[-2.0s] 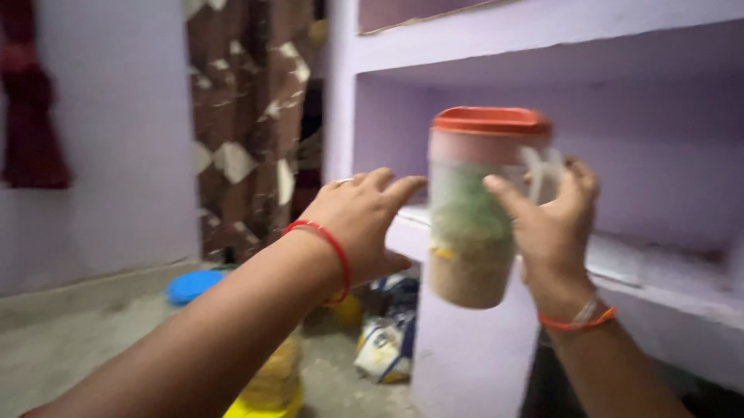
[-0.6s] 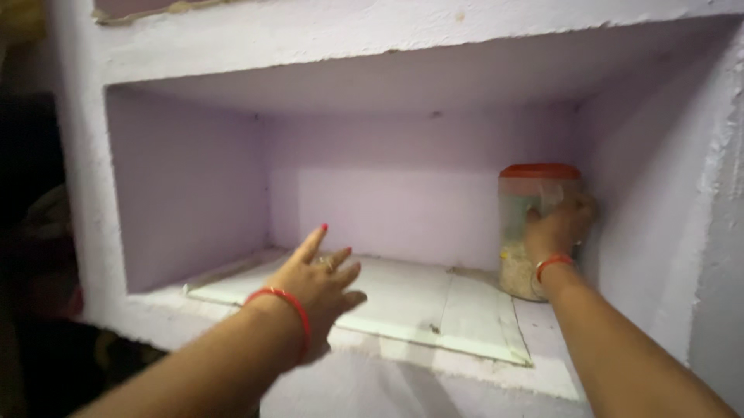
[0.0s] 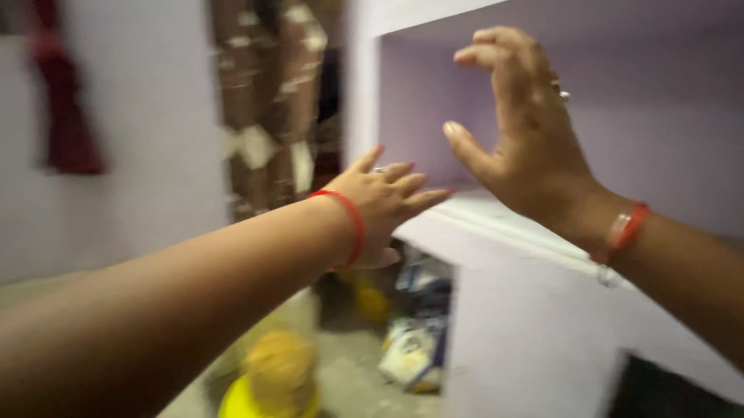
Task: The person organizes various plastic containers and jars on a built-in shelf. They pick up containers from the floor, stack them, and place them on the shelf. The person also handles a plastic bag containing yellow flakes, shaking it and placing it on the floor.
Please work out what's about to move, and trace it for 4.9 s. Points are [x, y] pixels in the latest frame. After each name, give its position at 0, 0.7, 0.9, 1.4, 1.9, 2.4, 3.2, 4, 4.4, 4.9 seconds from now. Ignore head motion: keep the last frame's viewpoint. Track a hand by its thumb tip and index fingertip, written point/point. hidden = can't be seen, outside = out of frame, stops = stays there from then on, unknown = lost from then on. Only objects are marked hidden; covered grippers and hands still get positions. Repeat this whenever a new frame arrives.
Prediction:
magenta polka-dot container: hidden outside outside outside [152, 368] [608, 129] outside hidden hidden hidden
left hand: [393, 262]/[447, 188] outside outside outside [222, 351]/[181, 217] [575, 131]/[543, 6] [606, 182]/[630, 137] [292, 314]/[350, 227] outside outside
right hand: [456, 132]/[470, 62] outside outside outside [148, 388]/[235, 271] [559, 129]/[699, 44] [729, 180]/[700, 167] [365, 242]/[347, 204] outside outside

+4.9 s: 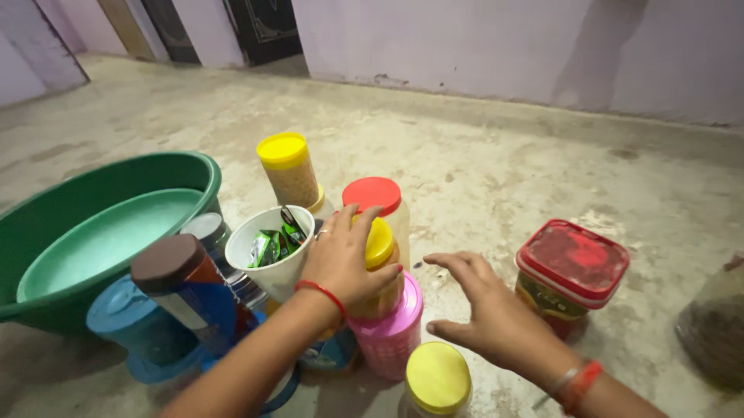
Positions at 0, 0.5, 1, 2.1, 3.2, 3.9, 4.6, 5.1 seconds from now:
pink polka-dot container: [389, 331] [389, 333] [400, 345] hidden hidden hidden hidden hidden
amber jar with yellow lid: [372, 267] [367, 265] [395, 268] hidden hidden hidden hidden hidden
left hand: [397, 269]/[376, 206] [394, 264]/[329, 204] [421, 274]/[356, 196] unknown
right hand: [434, 331]/[425, 257] [398, 347]/[403, 290] [410, 348]/[415, 301] unknown

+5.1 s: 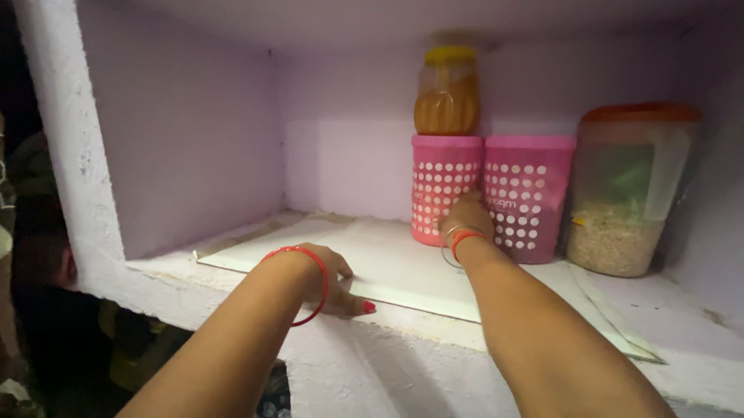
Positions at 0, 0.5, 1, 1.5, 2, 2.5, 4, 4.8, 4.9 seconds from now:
pink polka-dot container: [445, 188] [458, 197] stops
tall clear jar with red lid: hidden hidden hidden hidden hidden hidden [322, 253] [406, 159] [391, 158]
left hand: [370, 317]/[340, 280] outside/[182, 350] outside unknown
right hand: [441, 221]/[476, 198] [302, 249]/[327, 250] unknown

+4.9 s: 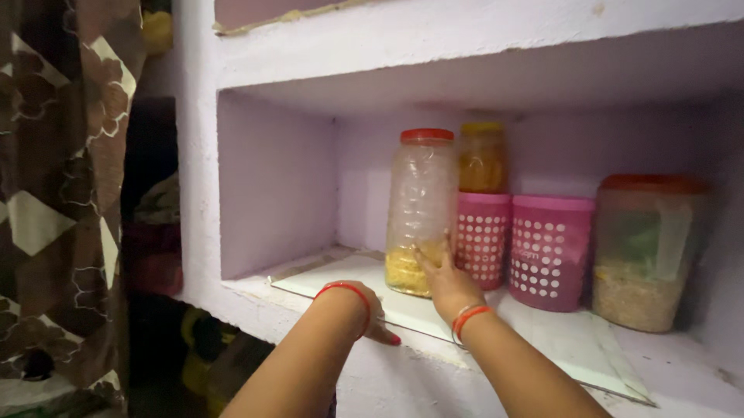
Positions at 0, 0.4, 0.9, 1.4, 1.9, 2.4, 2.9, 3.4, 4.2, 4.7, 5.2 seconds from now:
tall clear jar with red lid: [421, 212] [413, 212] [408, 229] stops
left hand: [391, 351]/[381, 316] [399, 357]/[389, 327] [361, 365]/[359, 320] outside unknown
right hand: [453, 285]/[416, 249] [403, 278]/[393, 269] [363, 272]/[360, 269] outside unknown

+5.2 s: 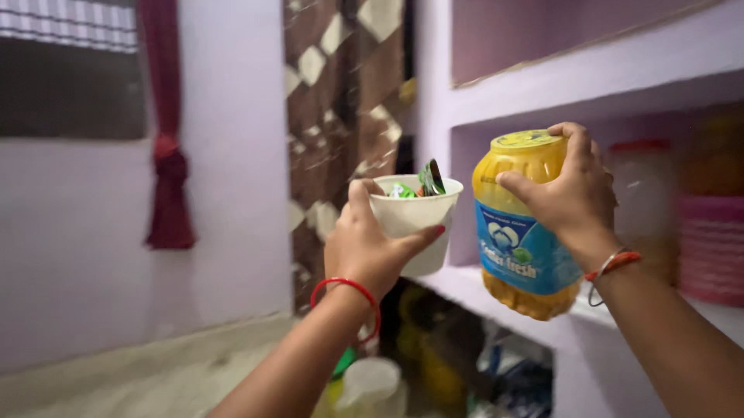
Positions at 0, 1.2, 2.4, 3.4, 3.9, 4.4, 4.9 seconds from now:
white cup of green sachets: [413, 221] [521, 210] outside outside hidden hidden hidden
yellow jar with blue label: [527, 226] [578, 192] [558, 145] [558, 145] hidden hidden hidden
left hand: [440, 233]/[377, 197] [537, 224]/[498, 201] [636, 161]/[606, 108] [546, 177]/[550, 108] [256, 277]/[258, 186] outside unknown
right hand: [506, 180]/[556, 132] [582, 235]/[576, 224] [731, 131]/outside [605, 108]/[606, 92] [273, 231]/[268, 192] outside unknown

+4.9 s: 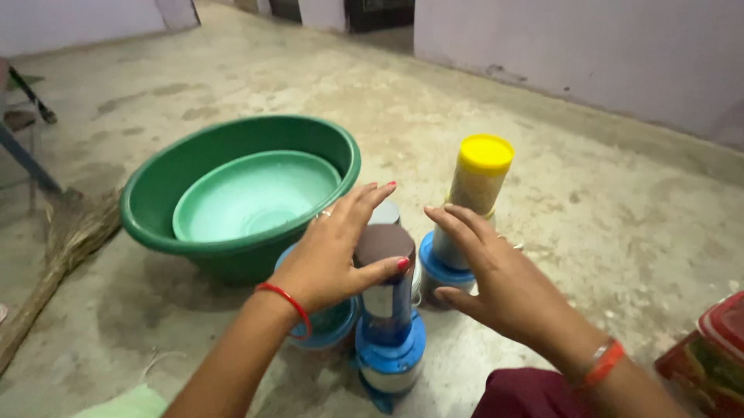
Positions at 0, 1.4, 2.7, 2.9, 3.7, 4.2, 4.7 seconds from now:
teal lidded container: [314, 304] [306, 283] [356, 33] hidden hidden hidden hidden
floral container with blue lid: [325, 340] [312, 338] [354, 212] [592, 170] hidden hidden hidden
left hand: [402, 269]/[389, 182] [293, 332]/[274, 340] [284, 141]/[309, 152] [405, 54]/[420, 95] unknown
right hand: [444, 296]/[429, 207] [389, 382]/[406, 306] [485, 204]/[540, 17] [602, 194]/outside unknown

